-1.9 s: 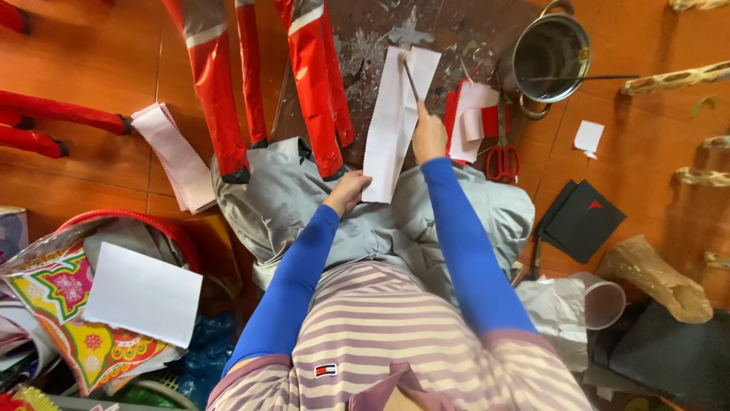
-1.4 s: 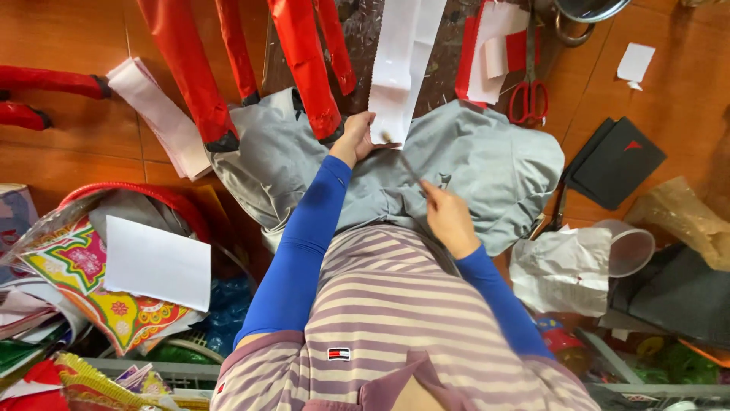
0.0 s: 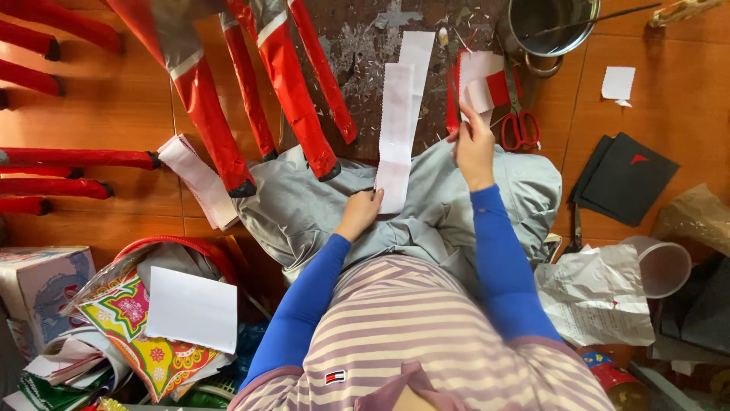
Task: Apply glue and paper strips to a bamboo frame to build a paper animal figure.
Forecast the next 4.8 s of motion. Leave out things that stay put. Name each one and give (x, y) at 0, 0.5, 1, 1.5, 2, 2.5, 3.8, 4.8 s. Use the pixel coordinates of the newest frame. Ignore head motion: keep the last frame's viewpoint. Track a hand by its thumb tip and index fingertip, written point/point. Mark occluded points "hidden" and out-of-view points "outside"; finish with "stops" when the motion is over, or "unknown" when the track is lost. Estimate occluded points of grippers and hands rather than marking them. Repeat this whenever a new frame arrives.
glue brush stick: (462, 112) (447, 156) (457, 148) (557, 52) (554, 45) stops
red and white paper strip: (396, 137) (368, 136) (368, 136) (368, 136) (368, 136) (362, 147) (324, 6) (253, 32)
left hand: (381, 191)/(378, 199) (415, 132)/(418, 112) (373, 149)/(382, 153) (324, 183)/(335, 178) (201, 239)/(185, 237) (346, 180)/(345, 182) (285, 32)/(272, 6) (284, 38)/(306, 36)
right hand: (462, 123)/(459, 103) (472, 186)/(458, 169) (492, 173)/(483, 162) (556, 83)/(568, 59) (407, 188)/(417, 188) (400, 184)/(405, 187) outside (280, 17)/(276, 9)

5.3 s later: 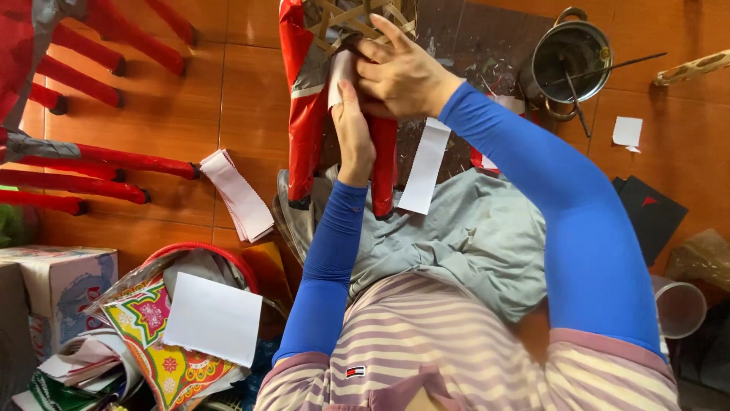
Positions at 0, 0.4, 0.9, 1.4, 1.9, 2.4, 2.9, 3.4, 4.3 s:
glue brush stick: (575, 98) (575, 98) (575, 98) (575, 98) (575, 98) (575, 98) (575, 98) (600, 68) (466, 117)
red and white paper strip: (342, 75) (336, 70) (388, 43) (373, 52) (363, 49) (366, 38) stops
red and white paper strip: (427, 162) (427, 162) (427, 162) (427, 162) (427, 162) (427, 162) (474, 132) (489, 135) (462, 136)
bamboo animal frame with red legs: (346, 40) (346, 40) (346, 40) (341, 41) (331, 45) (331, 79) stops
left hand: (341, 81)/(353, 65) (343, 77)/(355, 68) (392, 83)/(396, 44) (392, 86)/(397, 58) (386, 86)/(389, 56) (385, 193)/(385, 195) (404, 185)/(406, 182) (406, 193)/(410, 190) (411, 195)/(418, 195)
right hand: (363, 98)/(361, 77) (405, 62)/(393, 58) (418, 36)/(412, 33) (402, 20)/(400, 25) outside (424, 212)/(425, 202) (449, 201)/(455, 189) (579, 111)/(587, 90) (480, 144)/(468, 127)

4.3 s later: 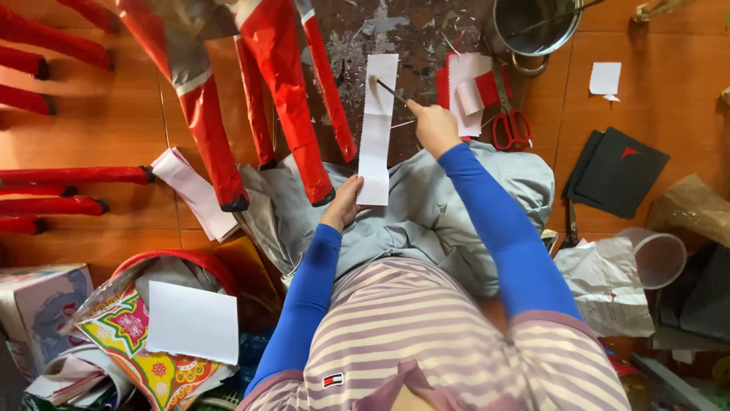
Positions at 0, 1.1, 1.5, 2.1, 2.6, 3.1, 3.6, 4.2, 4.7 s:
glue brush stick: (394, 94) (399, 195) (375, 90) (459, 38) (360, 227) stops
red and white paper strip: (376, 129) (362, 125) (372, 129) (366, 140) (366, 154) (218, 245) (248, 268) (166, 119) (170, 130)
left hand: (360, 176)/(369, 174) (359, 165)/(374, 163) (362, 181)/(376, 180) (365, 182)/(377, 180) (381, 147)/(390, 136) (227, 189)/(268, 152) (238, 232)/(232, 219) (120, 87)/(116, 82) (167, 108)/(164, 105)
right hand: (422, 115)/(407, 97) (436, 236)/(430, 215) (398, 128)/(389, 106) (473, 70)/(479, 55) (449, 134)/(420, 144) (376, 254)/(374, 246) (309, 236)/(302, 227) (261, 72)/(232, 50) (262, 61)/(240, 43)

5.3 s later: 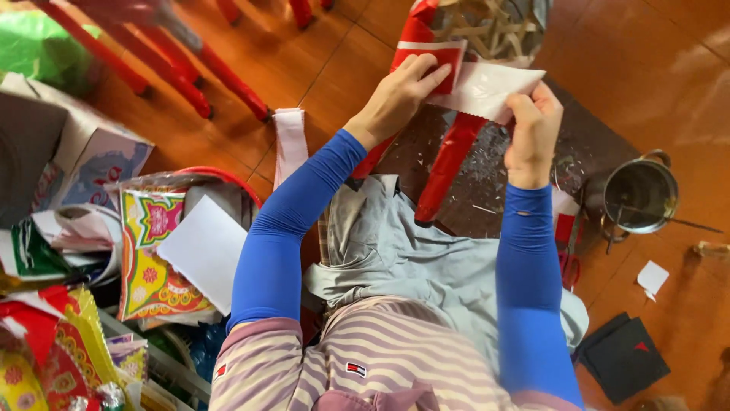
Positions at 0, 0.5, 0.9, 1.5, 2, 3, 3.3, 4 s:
red and white paper strip: (524, 96) (524, 96) (524, 96) (524, 96) (524, 96) (524, 96) (524, 96) (486, 66)
red and white paper strip: (470, 85) (483, 87) (456, 47) (440, 42) (439, 59) (439, 66) (439, 68) (409, 38)
bamboo animal frame with red legs: (470, 57) (470, 57) (470, 57) (470, 57) (470, 57) (470, 57) (470, 57) (446, 53)
left hand: (432, 87)/(445, 65) (449, 70)/(451, 60) (454, 75)/(453, 46) (419, 22)/(425, 22) (428, 16)/(432, 26) (418, 32)/(441, 12) (397, 23)/(424, 35) (378, 183)/(371, 136)
right hand: (515, 96)/(506, 85) (512, 96)/(501, 85) (474, 37)/(465, 40) (464, 77)/(476, 61) (467, 82)/(468, 68) (459, 98)/(463, 66) (456, 109)/(472, 64) (418, 202)/(445, 161)

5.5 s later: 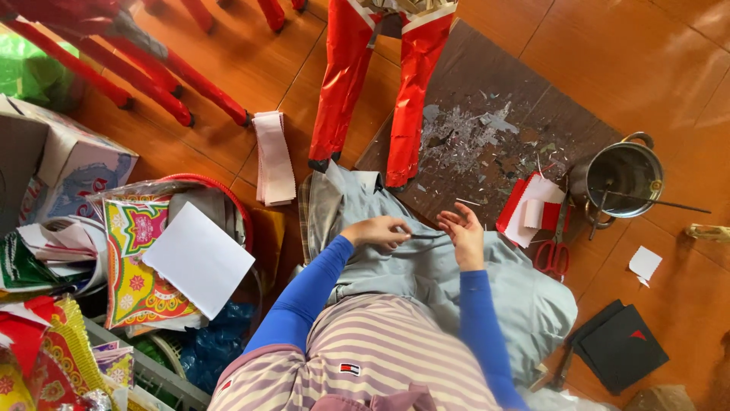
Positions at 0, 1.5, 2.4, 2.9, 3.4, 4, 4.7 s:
left hand: (407, 237)/(409, 237) (399, 218)/(405, 218) (398, 217)/(404, 217) (399, 217)/(404, 218) (399, 216)/(405, 217) (391, 191)/(401, 195) (405, 216)/(410, 209)
right hand: (451, 221)/(457, 202) (462, 230)/(460, 223) (461, 231)/(460, 223) (461, 230)/(459, 223) (461, 228)/(459, 222) (462, 235)/(466, 226) (504, 246)/(506, 234)

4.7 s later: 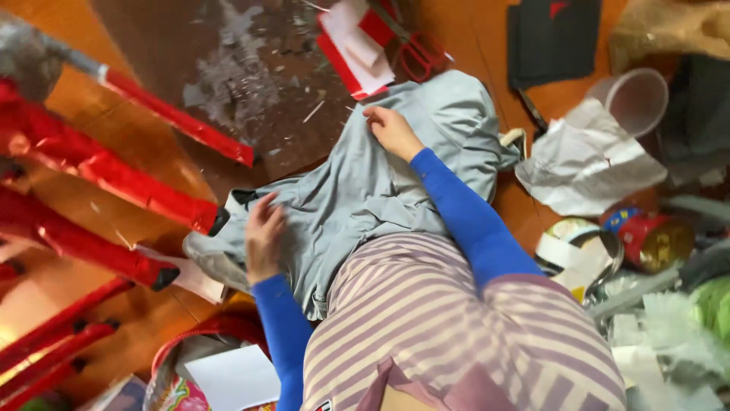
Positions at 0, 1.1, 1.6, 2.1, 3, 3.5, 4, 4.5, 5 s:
folded zigzag-edged paper strip: hidden hidden (169, 254) (209, 285) (322, 191) (324, 175) (354, 173) (338, 138) (345, 147)
red-handled scissors: (411, 43) (411, 43) (411, 43) (411, 43) (411, 43) (411, 43) (427, 37) (427, 39) (428, 171)
left hand: (280, 211)/(278, 197) (152, 241)/(126, 236) (144, 253)/(143, 251) (169, 281)/(162, 277) (315, 204)/(280, 177) (302, 141)/(318, 133) (344, 152)/(341, 132) (333, 152)/(315, 126) (337, 156)/(321, 129)
right hand: (375, 124)/(365, 113) (410, 101)/(409, 93) (392, 112)/(393, 100) (388, 110)/(389, 100) (342, 208)/(324, 198) (409, 176)/(397, 168) (445, 48)/(444, 43) (440, 62)/(444, 29) (452, 182)/(419, 189)

